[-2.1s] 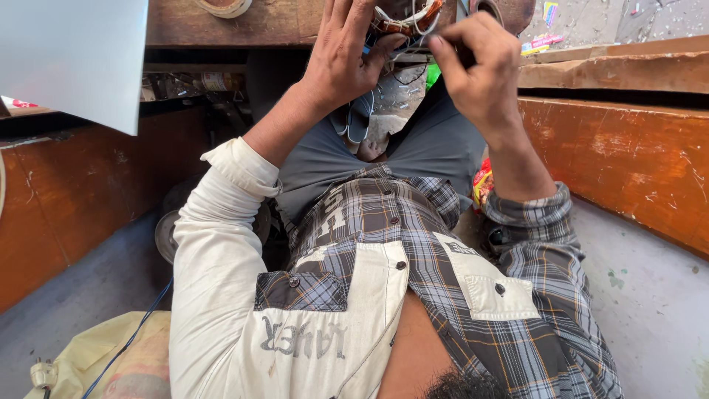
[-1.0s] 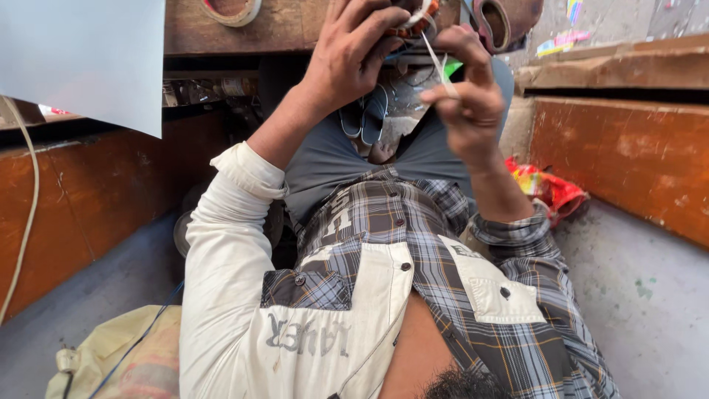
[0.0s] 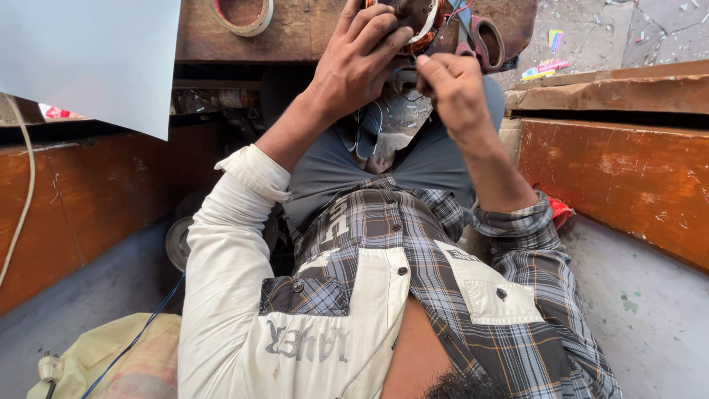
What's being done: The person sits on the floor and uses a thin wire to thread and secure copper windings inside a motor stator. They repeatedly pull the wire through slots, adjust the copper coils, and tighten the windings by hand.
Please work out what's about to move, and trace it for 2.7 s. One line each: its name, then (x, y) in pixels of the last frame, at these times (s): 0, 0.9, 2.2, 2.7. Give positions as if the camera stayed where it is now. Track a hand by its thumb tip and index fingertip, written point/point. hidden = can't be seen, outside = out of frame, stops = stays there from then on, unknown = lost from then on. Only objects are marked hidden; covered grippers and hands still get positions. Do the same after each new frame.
white lacing string with wire needle: (414, 58) (427, 68) (471, 112) (419, 113)
left hand: (391, 67)/(409, 30) (398, 55)/(400, 31) (396, 51)/(395, 30) (403, 61)/(422, 40)
right hand: (419, 53)/(417, 85) (460, 76)/(458, 69) (605, 64)/(607, 53) (409, 32)/(407, 13)

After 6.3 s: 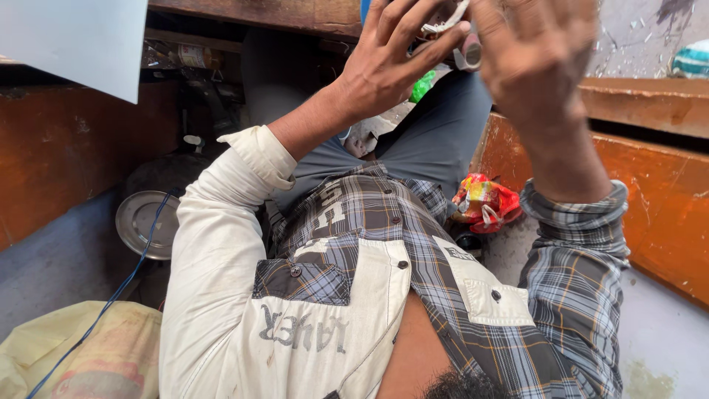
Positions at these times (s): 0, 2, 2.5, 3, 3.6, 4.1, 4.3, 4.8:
white lacing string with wire needle: hidden hidden hidden (439, 57) (452, 59) (448, 97) (448, 71) (497, 63)
left hand: (420, 51)/(453, 27) (429, 44)/(440, 13) (428, 43)/(441, 14) (429, 43)/(441, 13) (421, 47)/(440, 25) (421, 55)/(447, 39) (424, 58)/(450, 36) (416, 47)/(446, 19)

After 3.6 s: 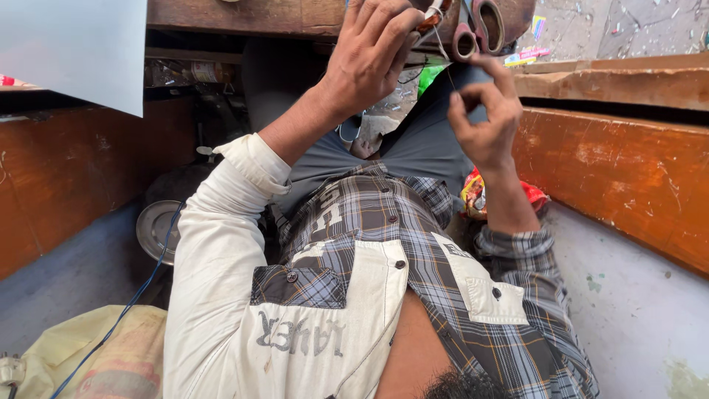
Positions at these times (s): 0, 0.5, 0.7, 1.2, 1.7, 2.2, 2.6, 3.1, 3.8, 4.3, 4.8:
white lacing string with wire needle: (441, 47) (445, 85) (438, 60) (479, 49) (458, 35) (444, 36) (444, 38) (440, 37) (430, 48) stops
left hand: (405, 38)/(419, 14) (405, 46)/(430, 27) (409, 49)/(432, 24) (399, 39)/(425, 7) (420, 47)/(426, 6) (423, 46)/outside (415, 40)/outside (425, 39)/(419, 11) (415, 39)/(420, 16) (417, 39)/(422, 18) (422, 37)/(426, 15)
right hand: (459, 98)/(467, 99) (486, 122)/(492, 120) (466, 75)/(472, 67) (553, 84)/(514, 87) (450, 39)/(450, 31) (441, 38)/(445, 50) (441, 37)/(441, 54) (439, 39)/(439, 57) (424, 53)/(420, 66) (452, 46)/(445, 75) (448, 54)/(444, 83)

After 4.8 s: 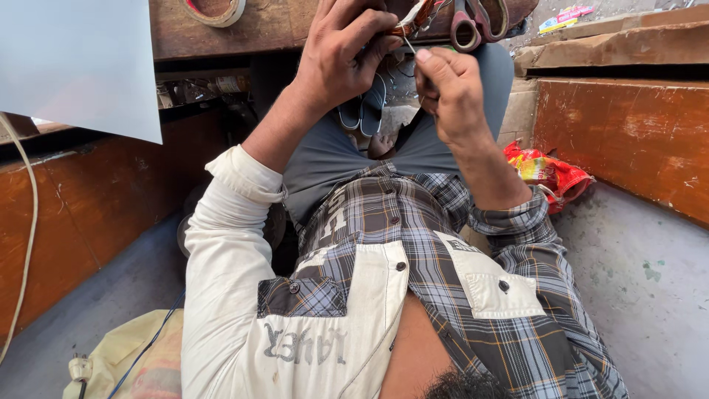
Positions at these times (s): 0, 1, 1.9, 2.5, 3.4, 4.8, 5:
copper-wound motor stator: (401, 9) (401, 18) (394, 22) (397, 21) (407, 12) (396, 4) (398, 3)
white lacing string with wire needle: (410, 45) (404, 51) (400, 32) (403, 37) (394, 32) stops
left hand: (392, 41)/(390, 20) (387, 41)/(392, 22) (381, 41)/(391, 19) (383, 41)/(388, 10) (370, 38)/(403, 6) (383, 41)/(402, 6) (384, 41)/(400, 7)
right hand: (426, 53)/(427, 84) (411, 64)/(418, 52) (399, 44)/(417, 28) (396, 49)/(419, 36) (420, 49)/outside (458, 77)/(448, 67) (452, 74)/(436, 73)

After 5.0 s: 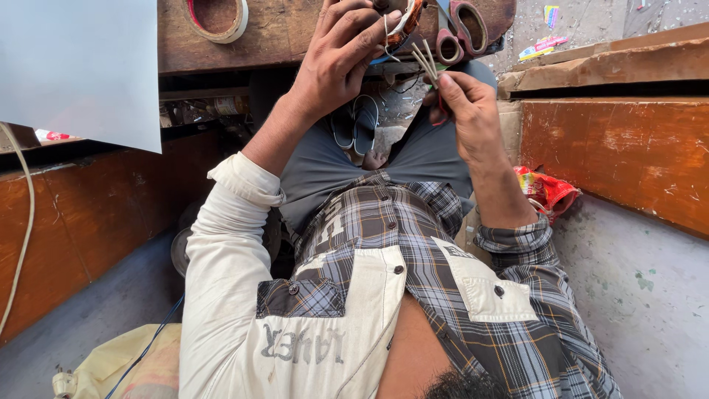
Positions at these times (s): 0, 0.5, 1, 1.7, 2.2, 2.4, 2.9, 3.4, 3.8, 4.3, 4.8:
white lacing string with wire needle: (387, 38) (387, 39) (386, 40) (394, 37) (402, 35) (403, 36) (403, 35) (403, 35) (398, 38) stops
red and black sleeved lead wires: (432, 71) (425, 64) (420, 68) (420, 56) (423, 51) (422, 49) (419, 52) (418, 57) (424, 51) (413, 58) (401, 56)
left hand: (380, 48)/(394, 14) (381, 50)/(395, 14) (380, 50)/(394, 15) (370, 56)/(404, 15) (375, 53)/(406, 21) (372, 54)/(405, 21) (372, 53)/(406, 19) (373, 53)/(404, 17) (370, 54)/(402, 25) (369, 58)/(403, 26) (375, 61)/(401, 25)
right hand: (444, 78)/(429, 79) (425, 68)/(418, 59) (418, 78)/(416, 60) (415, 60)/(418, 43) (425, 55)/(427, 38) (426, 50)/(426, 44) (424, 53)/(414, 44) (424, 53)/(412, 51) (430, 30)/(431, 24) (413, 46)/(412, 32) (401, 54)/(403, 45)

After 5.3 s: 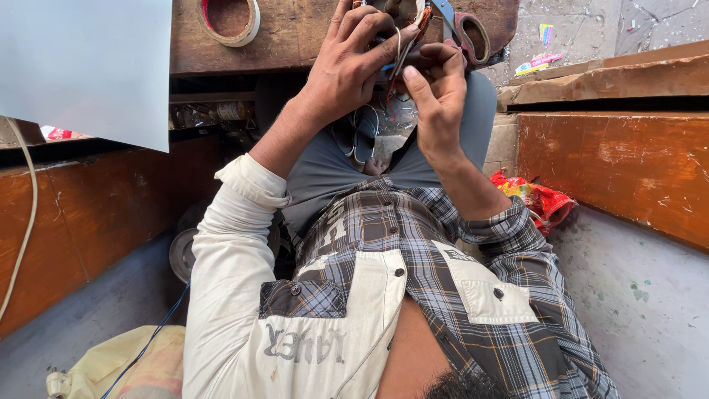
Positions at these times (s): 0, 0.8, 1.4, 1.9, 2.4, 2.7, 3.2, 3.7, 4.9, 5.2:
white lacing string with wire needle: (399, 42) (403, 46) (395, 47) (396, 46) (396, 45) (392, 44) (383, 45) (384, 54) (385, 60) (385, 60)
red and black sleeved lead wires: (397, 73) (399, 101) (464, 31) (454, 34) (450, 40) (446, 44) (438, 48) (429, 66) (374, 70) (366, 76)
left hand: (376, 62)/(415, 24) (374, 60)/(416, 29) (390, 55)/(408, 21) (389, 56)/(405, 20) (383, 59)/(410, 25) (392, 56)/(396, 38) (386, 61)/(386, 47) (380, 76)/(380, 59) (340, 83)/(336, 77) (335, 95)/(332, 91)
right hand: (410, 68)/(422, 47) (390, 143)/(391, 138) (456, 61)/(452, 51) (416, 51)/(416, 41) (409, 56)/(402, 47) (400, 55)/(400, 47) (392, 57)/(398, 42) (387, 78)/(390, 56) (389, 72)/(398, 69) (374, 82)/(385, 77)

